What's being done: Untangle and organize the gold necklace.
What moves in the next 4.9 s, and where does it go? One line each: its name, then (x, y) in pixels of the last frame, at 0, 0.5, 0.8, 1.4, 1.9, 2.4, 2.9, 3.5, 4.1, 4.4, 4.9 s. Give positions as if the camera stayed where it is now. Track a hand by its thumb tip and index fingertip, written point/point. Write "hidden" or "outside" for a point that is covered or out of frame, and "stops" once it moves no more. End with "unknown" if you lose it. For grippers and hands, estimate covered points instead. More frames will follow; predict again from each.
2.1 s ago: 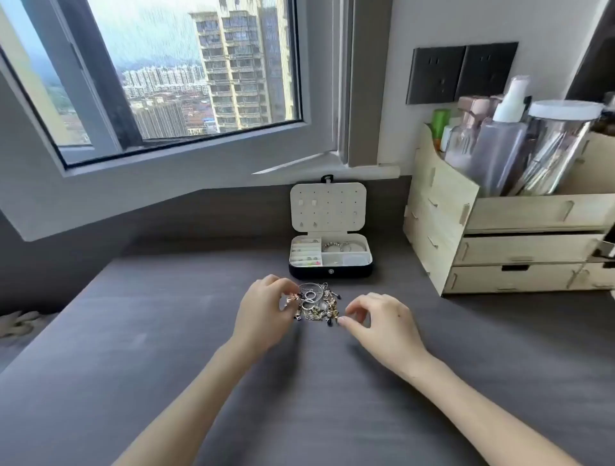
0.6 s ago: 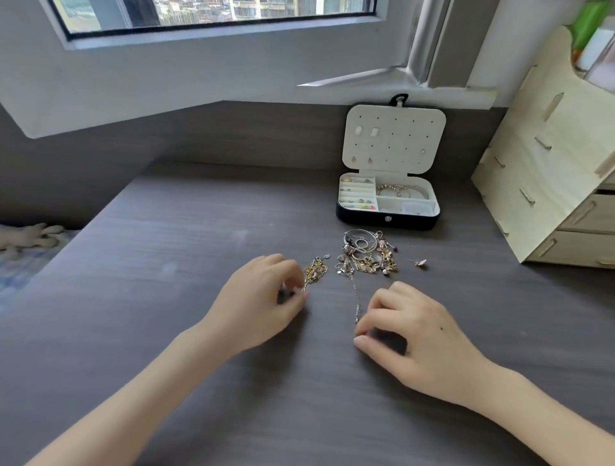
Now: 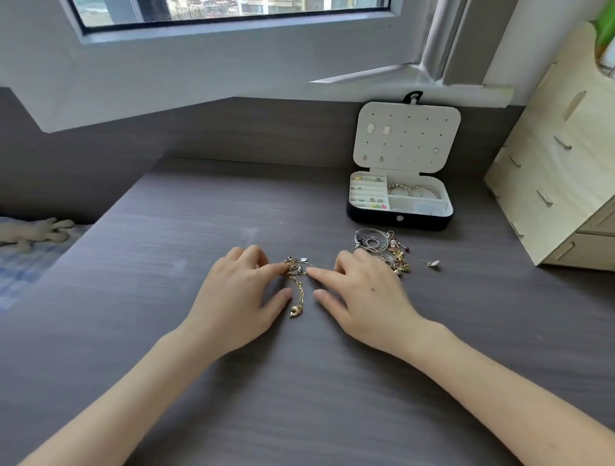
gold necklace with pendant: (295, 281) (342, 352) (352, 370) (357, 364) (359, 366) (373, 363) (358, 363) (350, 364) (355, 363) (367, 360) (383, 360)
thin silver chain: (303, 265) (352, 345) (339, 347) (352, 350) (346, 336) (356, 340) (366, 346) (358, 342) (364, 345) (375, 345) (385, 347)
left hand: (291, 288)/(285, 275) (334, 370)/(347, 355) (354, 358)/(351, 348) (304, 358)/(333, 350) (355, 342)/(357, 342) (372, 353)/(373, 333) (357, 321)/(350, 321) (340, 292)/(331, 297) (335, 310)/(358, 311) (330, 334)/(369, 355) (348, 353)/(363, 367)
right hand: (317, 286)/(313, 272) (377, 365)/(381, 371) (352, 360)/(365, 354) (380, 367)/(401, 376) (355, 352)/(362, 354) (367, 332)/(371, 336) (375, 330)/(377, 324) (362, 325)/(365, 323) (372, 345)/(382, 353) (380, 334)/(392, 348) (408, 340)/(408, 341)

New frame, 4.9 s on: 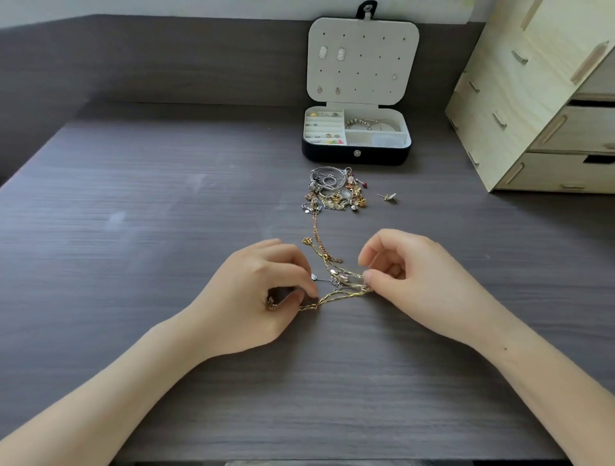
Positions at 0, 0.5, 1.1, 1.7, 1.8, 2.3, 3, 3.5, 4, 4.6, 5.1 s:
gold necklace with pendant: (336, 291) (336, 294) (344, 291) (352, 279) (352, 279) (365, 265) (353, 300) (346, 302) (390, 295) (401, 289) (391, 292)
thin silver chain: (338, 279) (336, 282) (334, 279) (325, 273) (325, 272) (341, 268) (347, 266) (371, 275) (366, 265) (374, 275) (375, 280)
left hand: (300, 288)/(317, 300) (311, 276)/(313, 278) (312, 279)/(321, 280) (318, 274)/(329, 266) (318, 274)/(327, 264) (319, 275)/(337, 263) (342, 264)/(351, 263) (360, 241)/(350, 247) (362, 282)/(374, 289) (359, 282)/(390, 291) (355, 280)/(387, 294)
right hand: (361, 270)/(361, 270) (315, 254)/(332, 256) (345, 240)/(354, 256) (398, 248)/(409, 261) (400, 244)/(407, 256) (408, 235)/(419, 234) (366, 266)/(366, 263) (389, 297)/(407, 299) (376, 282)/(387, 284) (380, 276)/(382, 283) (379, 274)/(388, 281)

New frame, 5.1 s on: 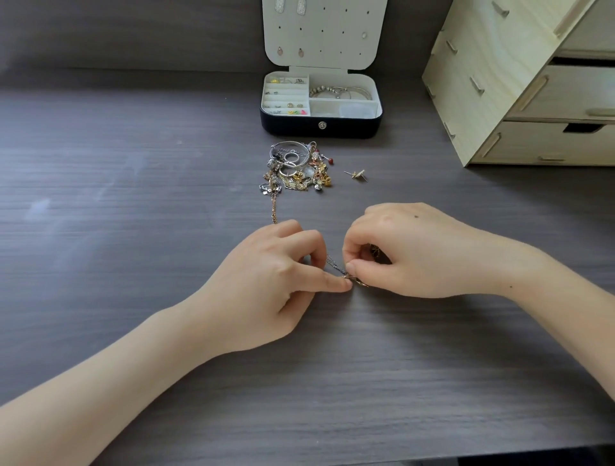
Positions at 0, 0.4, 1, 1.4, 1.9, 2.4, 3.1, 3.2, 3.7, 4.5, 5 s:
gold necklace with pendant: (355, 281) (353, 269) (350, 270) (345, 269) (348, 266) (346, 266) (333, 258) (333, 257) (337, 266) (328, 270) (336, 264)
left hand: (315, 269)/(351, 283) (328, 267)/(331, 271) (347, 274)/(337, 282) (340, 277)/(332, 279) (336, 276)/(332, 276) (335, 266)/(327, 271) (335, 266)/(326, 273) (333, 261)/(328, 270) (331, 263)/(332, 273) (327, 249)/(325, 252) (335, 261)/(329, 271)
right hand: (341, 262)/(351, 269) (342, 249)/(353, 265) (345, 254)/(351, 265) (342, 249)/(350, 259) (359, 250)/(338, 259) (323, 276)/(332, 269) (332, 259)/(336, 267) (333, 261)/(338, 267) (334, 250)/(331, 259) stops

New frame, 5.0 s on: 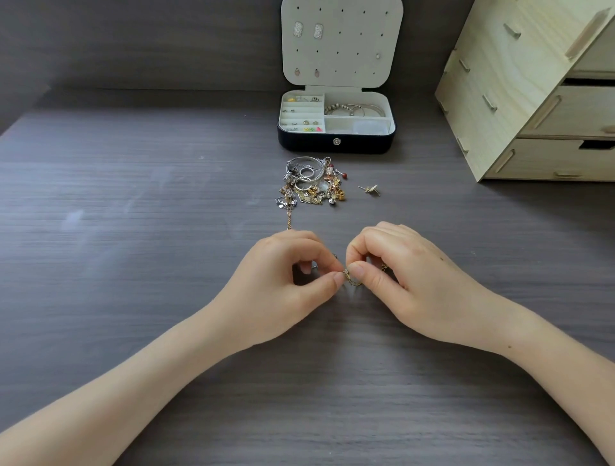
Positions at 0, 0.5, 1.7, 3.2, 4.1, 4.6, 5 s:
gold necklace with pendant: (349, 277) (348, 275) (344, 275) (344, 283) (342, 289) (346, 280) (349, 278)
thin silver chain: (354, 282) (311, 268) (343, 284) hidden hidden (310, 270) (323, 272)
left hand: (348, 275)/(342, 283) (339, 272)/(334, 277) (344, 276)/(339, 283) (345, 277)/(337, 284) (341, 280)/(333, 285) (340, 276)/(332, 282) (345, 275)/(339, 264)
right hand: (348, 263)/(348, 273) (348, 265)/(352, 278) (343, 275)/(347, 279) (342, 276)/(340, 281) (337, 276)/(341, 288) (343, 265)/(350, 279) (342, 265)/(350, 279)

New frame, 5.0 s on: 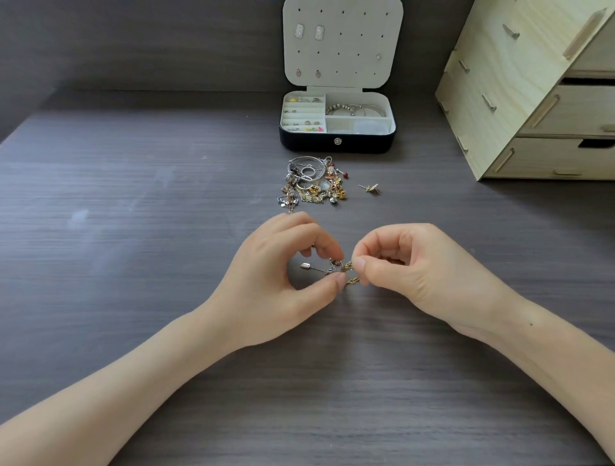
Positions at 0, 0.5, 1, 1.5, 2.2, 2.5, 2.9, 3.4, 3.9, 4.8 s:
gold necklace with pendant: (350, 275) (346, 277) (322, 287) (328, 280) (335, 271) (335, 263) (336, 256) (310, 241) (294, 318) (287, 314)
thin silver chain: (325, 269) (311, 264) (341, 272) (343, 265) (341, 275) (339, 276) (339, 274) (328, 272) (324, 294) (325, 294)
left hand: (346, 271)/(341, 261) (344, 267)/(335, 273) (334, 259)/(327, 247) (325, 262)/(333, 244) (338, 222)/(335, 251) (337, 205)/(330, 252) (335, 197)/(332, 255) (285, 190)/(318, 231) (299, 308)/(308, 320) (302, 262)/(306, 268)
right hand: (344, 262)/(352, 276) (343, 263)/(350, 276) (344, 260)/(350, 273) (345, 256)/(349, 267) (347, 259)/(345, 269) (345, 260)/(346, 271) (346, 258)/(349, 268) (348, 263)/(352, 276) (342, 305)/(349, 308) (314, 273)/(323, 273)

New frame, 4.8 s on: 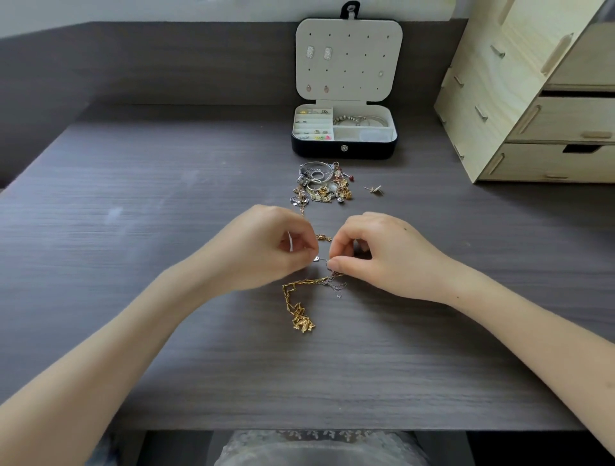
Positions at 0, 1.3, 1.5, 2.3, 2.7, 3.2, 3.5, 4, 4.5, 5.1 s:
gold necklace with pendant: (300, 298) (327, 296) (331, 296) (382, 271) (371, 264) (367, 255) (306, 321) (329, 293) (321, 302) (323, 300)
thin silver chain: (333, 281) (375, 285) (402, 289) (402, 276) (405, 275) (404, 251) (405, 253) (387, 248) (384, 258) (385, 251)
left hand: (313, 252)/(316, 257) (355, 248)/(359, 250) (353, 248)/(357, 251) (375, 272)/(374, 271) (352, 258)/(370, 257) (350, 260)/(376, 255) (394, 254)/(391, 254) (382, 248)/(386, 252) (389, 252)/(393, 249) (366, 249)/(378, 255)
right hand: (323, 261)/(332, 261) (380, 284)/(391, 293) (391, 267)/(404, 277) (393, 266)/(396, 258) (393, 259)/(400, 264) (396, 226)/(403, 229) (387, 231)/(397, 232) (388, 245)/(381, 243) (381, 250)/(384, 258) (385, 248)/(387, 256)

